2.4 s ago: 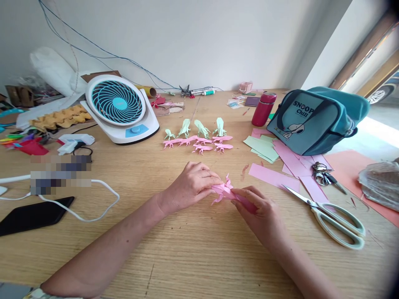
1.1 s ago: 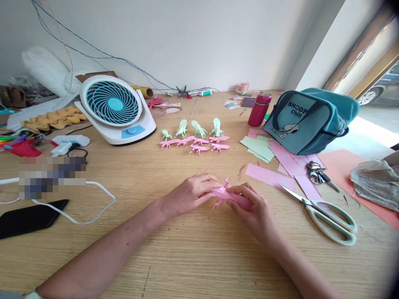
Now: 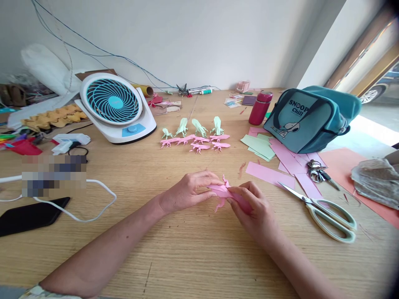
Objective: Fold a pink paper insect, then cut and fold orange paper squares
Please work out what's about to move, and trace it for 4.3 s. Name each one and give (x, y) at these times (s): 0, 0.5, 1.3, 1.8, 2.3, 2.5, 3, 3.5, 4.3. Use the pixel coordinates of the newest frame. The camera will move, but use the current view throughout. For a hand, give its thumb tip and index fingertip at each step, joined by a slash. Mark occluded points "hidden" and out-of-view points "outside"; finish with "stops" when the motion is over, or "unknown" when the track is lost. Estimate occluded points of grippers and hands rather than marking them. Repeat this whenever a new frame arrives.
left hand: (217, 193)/(228, 188) (221, 197)/(230, 189) (223, 197)/(232, 189) (225, 196)/(233, 192) (222, 197)/(232, 191) (222, 196)/(232, 188) (223, 197)/(229, 192) (223, 196)/(228, 185) (225, 201)/(230, 191)
right hand: (232, 199)/(226, 191) (232, 201)/(227, 195) (233, 198)/(233, 194) (234, 200)/(233, 193) (236, 195)/(237, 189) (241, 191)/(237, 185) (235, 192)/(232, 195) (239, 190)/(231, 192) (235, 193)/(229, 194)

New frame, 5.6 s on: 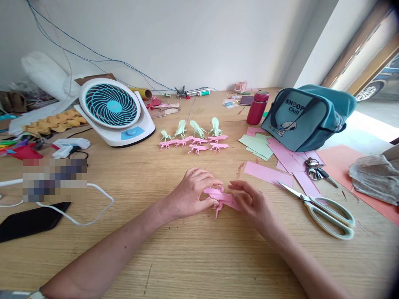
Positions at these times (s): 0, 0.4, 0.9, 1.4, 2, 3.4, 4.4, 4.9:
pink paper insect: (222, 197) (223, 198) (225, 200) (226, 200) (215, 174) (172, 152) (192, 176) (202, 190)
left hand: (220, 202)/(225, 190) (217, 194)/(220, 182) (220, 203)/(225, 191) (223, 205)/(224, 194) (210, 175)/(210, 168) (166, 154)/(168, 148) (184, 177)/(186, 168) (196, 193)/(200, 185)
right hand: (233, 194)/(230, 186) (233, 202)/(228, 195) (260, 181)/(257, 175) (255, 184)/(252, 181) (255, 183)/(252, 181) (241, 192)/(239, 189) (206, 174)/(208, 182) (215, 183)/(215, 180)

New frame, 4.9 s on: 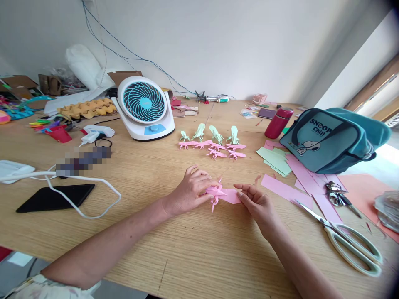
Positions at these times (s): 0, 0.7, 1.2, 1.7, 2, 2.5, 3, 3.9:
pink paper insect: (222, 194) (219, 200) (217, 198) (238, 178) (242, 163) (237, 164) (215, 164) (184, 150)
left hand: (216, 197)/(221, 189) (217, 200)/(219, 185) (203, 178)/(206, 172) (199, 174)/(201, 170) (198, 174)/(200, 170) (199, 175)/(201, 171) (191, 168)/(193, 163) (162, 152)/(161, 147)
right hand: (238, 191)/(234, 187) (225, 206)/(223, 200) (222, 204)/(221, 197) (242, 183)/(242, 177) (245, 164)/(246, 159) (240, 167)/(240, 160) (219, 168)/(219, 160) (188, 152)/(190, 147)

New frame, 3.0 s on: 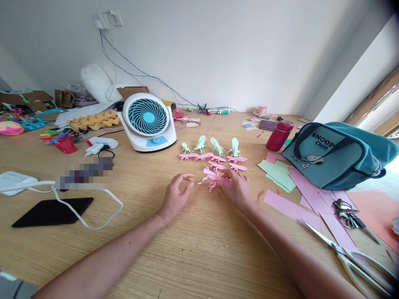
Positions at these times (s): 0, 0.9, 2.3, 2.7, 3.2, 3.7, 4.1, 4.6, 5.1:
pink paper insect: (216, 178) (185, 163) (191, 164) stops
left hand: (191, 183)/(193, 177) (163, 165)/(162, 160) (166, 170)/(169, 166) (213, 210)/(219, 212) (211, 208)/(216, 210) (212, 212)/(216, 216) (209, 213)/(216, 211) (213, 215)/(219, 215) (213, 216)/(218, 217)
right hand: (219, 183)/(220, 174) (188, 164)/(190, 159) (236, 226)/(227, 217) (236, 246)/(226, 239) (233, 243)/(225, 240) unknown

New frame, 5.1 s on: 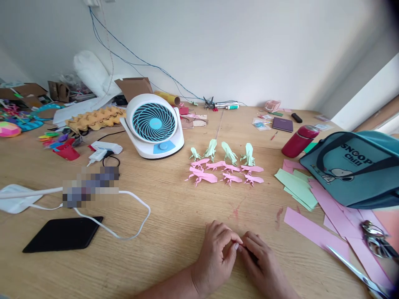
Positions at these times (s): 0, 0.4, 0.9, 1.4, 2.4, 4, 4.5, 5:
pink paper strip: (315, 233) (315, 233) (315, 233) (301, 223) (310, 219) stops
orange paper sheet: (390, 228) (390, 228) (390, 228) (390, 228) (390, 228) hidden hidden outside
left hand: (234, 245)/(240, 247) (236, 242)/(242, 245) (242, 245)/(245, 250) (240, 244)/(243, 250) (240, 243)/(244, 250) (240, 245)/(243, 251) (240, 245)/(243, 251) (242, 241)/(243, 244)
right hand: (239, 248)/(238, 257) (241, 245)/(240, 255) (299, 254)/(293, 237) (303, 226)/(301, 218) unknown

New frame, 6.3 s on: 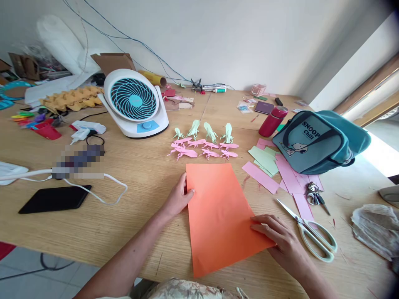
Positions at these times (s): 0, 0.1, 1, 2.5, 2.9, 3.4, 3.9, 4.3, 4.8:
orange paper sheet: (220, 216) (218, 213) (221, 201) (220, 193) (220, 195) (218, 196) (218, 200) (224, 196) (232, 203)
left hand: (194, 189)/(193, 172) (193, 187)/(188, 167) (192, 190)/(202, 202) (220, 179)/(212, 177) (213, 179)/(210, 179) (217, 182)/(212, 175) (219, 184)/(213, 184) (223, 181)/(214, 180) (232, 191)/(222, 191)
right hand: (266, 233)/(251, 229) (262, 234)/(251, 233) (243, 210)/(250, 223) (247, 185)/(246, 193) (246, 185)/(244, 191) (243, 185)/(243, 188) (243, 187)/(243, 189) (254, 180)/(253, 176) (257, 188)/(252, 189)

